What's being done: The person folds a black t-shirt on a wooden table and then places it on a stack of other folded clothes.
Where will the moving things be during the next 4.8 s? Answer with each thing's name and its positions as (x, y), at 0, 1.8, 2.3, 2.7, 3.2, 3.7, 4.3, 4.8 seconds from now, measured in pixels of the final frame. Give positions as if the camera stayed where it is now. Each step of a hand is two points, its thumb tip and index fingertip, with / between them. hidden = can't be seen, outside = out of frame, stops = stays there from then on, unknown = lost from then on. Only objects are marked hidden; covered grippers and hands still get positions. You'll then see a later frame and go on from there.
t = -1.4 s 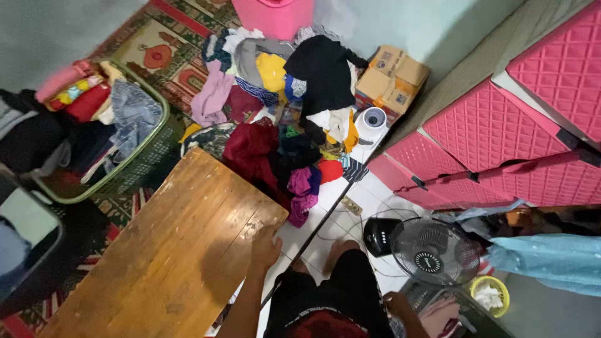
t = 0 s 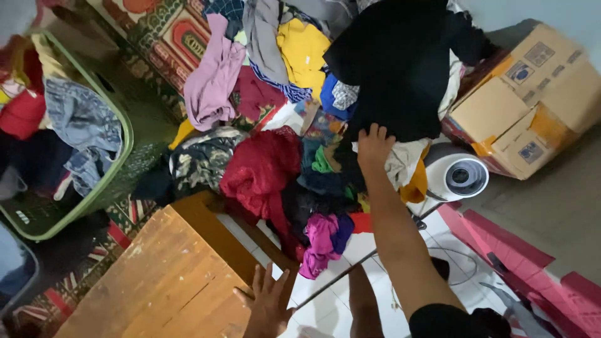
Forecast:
black t-shirt: (396, 73) hidden hidden hidden outside outside outside outside
right hand: (366, 139)/(365, 135) outside outside outside outside outside outside outside

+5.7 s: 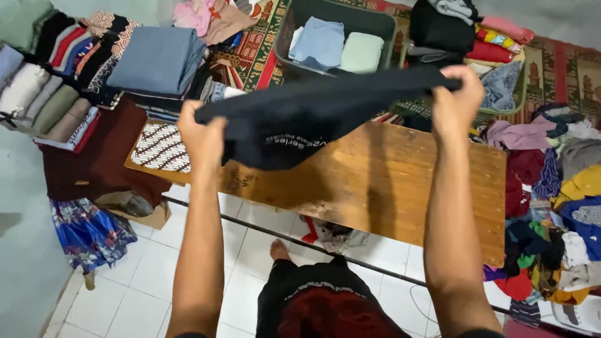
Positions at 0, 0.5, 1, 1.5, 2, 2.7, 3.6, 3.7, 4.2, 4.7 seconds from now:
black t-shirt: (310, 115) (304, 189) (301, 185) (342, 135) (333, 191) (378, 205) (354, 149) (335, 165) (313, 161) (325, 160)
left hand: (219, 120)/(211, 114) (248, 247)/(251, 241) (224, 201)/(218, 196) (211, 167)/(222, 141) (270, 255)/(277, 247) (346, 253)/(351, 242) (267, 201)/(260, 205) (258, 198)/(249, 196) (269, 196)/(266, 180) (285, 181)/(278, 163)
right hand: (441, 94)/(442, 79) (417, 226)/(422, 215) (423, 185)/(423, 170) (491, 127)/(494, 116) (428, 232)/(426, 224) (528, 207)/(527, 195) (297, 96)/(295, 83) (285, 134)/(284, 123) (365, 216)/(373, 205) (377, 171)/(385, 157)

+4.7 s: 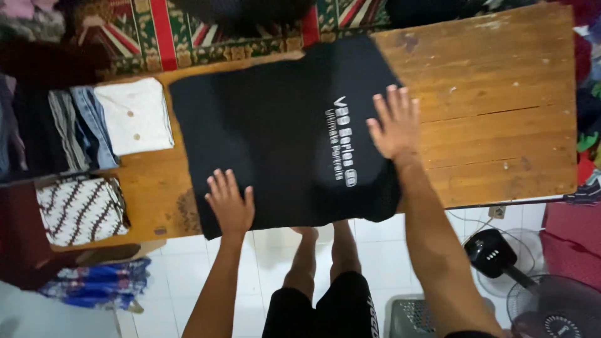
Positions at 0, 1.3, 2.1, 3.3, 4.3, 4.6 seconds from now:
black t-shirt: (289, 141) (336, 131) (335, 135) (333, 127) (333, 139) (332, 136)
left hand: (249, 191)/(228, 173) (267, 87)/(242, 62) (268, 86)/(244, 60) (305, 172)/(295, 151) (274, 183)/(257, 165) (276, 147)/(269, 130)
right hand: (369, 122)/(375, 97) (403, 61)/(413, 28) (359, 78)/(359, 51) (390, 158)/(395, 135) (393, 172)/(404, 150) (317, 158)/(312, 141)

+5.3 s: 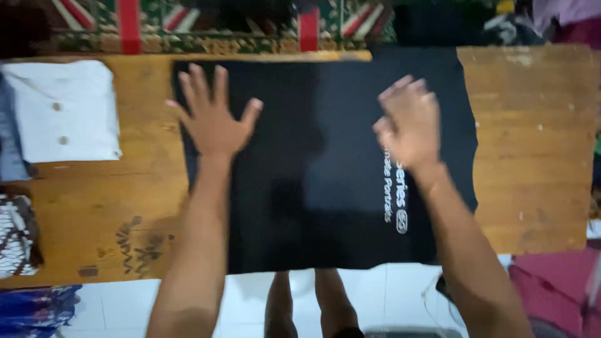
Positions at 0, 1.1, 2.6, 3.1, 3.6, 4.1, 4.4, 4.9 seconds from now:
black t-shirt: (324, 161) (329, 170) (331, 139) (325, 143) (328, 152) (327, 153) (324, 145) (320, 149)
left hand: (259, 106)/(226, 69) (240, 297)/(233, 281) (208, 188)/(173, 170) (196, 204)/(191, 195) (278, 220)/(257, 196) (277, 218)/(260, 200) (410, 190)/(407, 162) (373, 155)/(368, 145)
right hand: (377, 128)/(381, 96) (412, 274)/(438, 263) (463, 179)/(482, 173) (451, 186)/(460, 183) (335, 246)/(326, 222) (457, 221)/(480, 202) (421, 155)/(446, 132) (436, 138)/(434, 127)

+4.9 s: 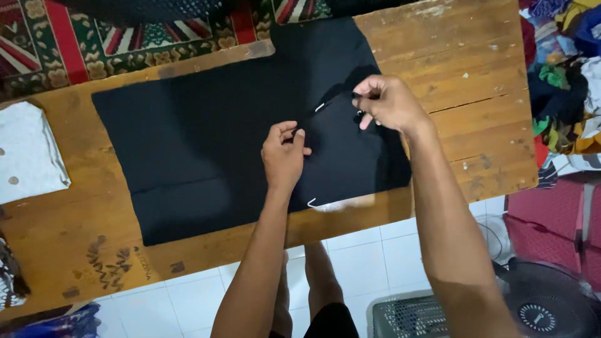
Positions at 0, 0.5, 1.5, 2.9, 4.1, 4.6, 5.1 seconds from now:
black t-shirt: (255, 139) (251, 136) (263, 138) (256, 142) (267, 174) stops
left hand: (300, 135)/(295, 126) (300, 137)/(300, 132) (328, 188)/(321, 182) (321, 189)/(305, 163) (202, 242)/(177, 223) (136, 137)/(119, 127) (124, 141)/(120, 134)
right hand: (357, 106)/(354, 95) (348, 112)/(347, 94) (380, 156)/(394, 146) (386, 162)/(391, 137) (317, 216)/(318, 189) (329, 79)/(336, 65) (335, 35)/(339, 32)

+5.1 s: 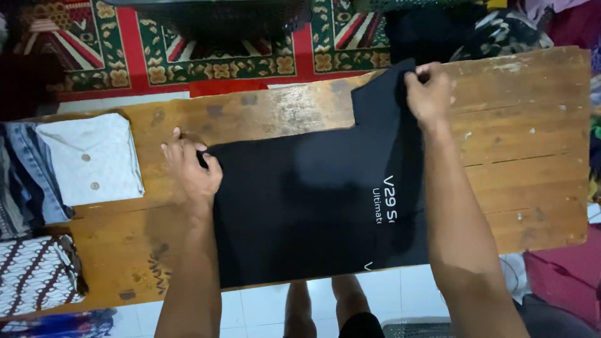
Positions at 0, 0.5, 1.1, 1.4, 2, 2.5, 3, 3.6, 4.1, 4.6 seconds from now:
black t-shirt: (324, 202) (325, 201) (329, 236) (330, 248) (335, 256) (326, 208) (323, 210) (325, 210) (327, 213) (331, 212)
left hand: (203, 159)/(201, 152) (197, 153)/(202, 147) (209, 251)/(211, 242) (209, 272)/(209, 265) (192, 224)/(193, 218) (224, 251)/(221, 238) (214, 251)/(211, 239) (269, 262)/(243, 240) (304, 272)/(283, 248) (320, 265)/(299, 240)
right hand: (409, 77)/(414, 75) (450, 106)/(465, 90) (442, 236)/(445, 236) (457, 256)/(464, 259) (465, 197)/(471, 195) (421, 224)/(417, 210) (431, 216)/(433, 208) (433, 244)/(452, 221) (468, 257)/(491, 250) (454, 258)/(460, 251)

